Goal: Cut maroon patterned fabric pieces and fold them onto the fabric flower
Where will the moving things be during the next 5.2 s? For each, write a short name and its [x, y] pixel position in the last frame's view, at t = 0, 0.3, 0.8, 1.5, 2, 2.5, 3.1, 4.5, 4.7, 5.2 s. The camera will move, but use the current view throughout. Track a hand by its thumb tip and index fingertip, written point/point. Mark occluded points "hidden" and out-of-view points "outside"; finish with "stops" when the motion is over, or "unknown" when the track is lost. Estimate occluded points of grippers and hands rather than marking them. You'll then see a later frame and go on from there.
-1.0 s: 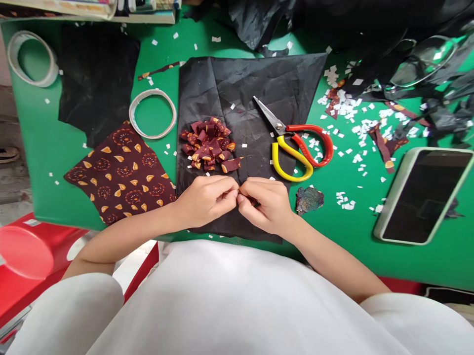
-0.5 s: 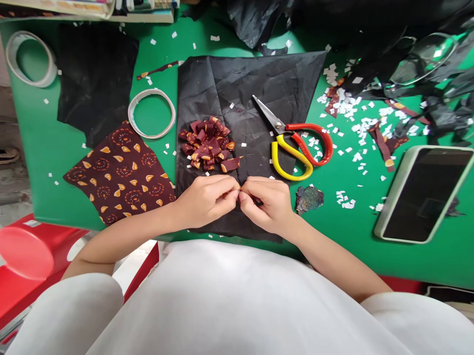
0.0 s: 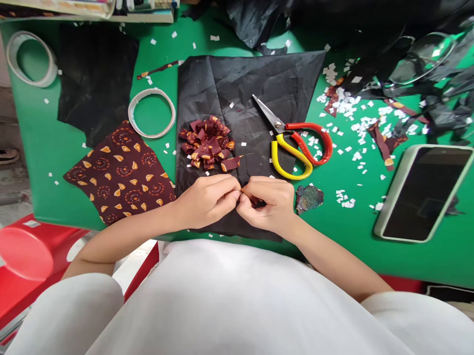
small maroon patterned fabric strip: [250, 198] [250, 199] [242, 190] [240, 190] [240, 184] [240, 185] [242, 185] [214, 138] stops
left hand: [237, 192]/[234, 201] [236, 192]/[232, 201] [233, 202]/[218, 209] [237, 187]/[234, 196] [239, 184]/[233, 191] [240, 184]/[237, 191] [231, 182]/[232, 184] [206, 146]/[206, 143] [207, 149]/[211, 141] [210, 152]/[214, 138]
right hand: [243, 192]/[252, 208] [242, 194]/[251, 210] [246, 184]/[249, 200] [241, 187]/[243, 199] [240, 185]/[245, 188] [241, 184]/[244, 185] [251, 182]/[242, 175] [215, 137]/[224, 144] [215, 138]/[224, 145] [217, 137]/[221, 122]

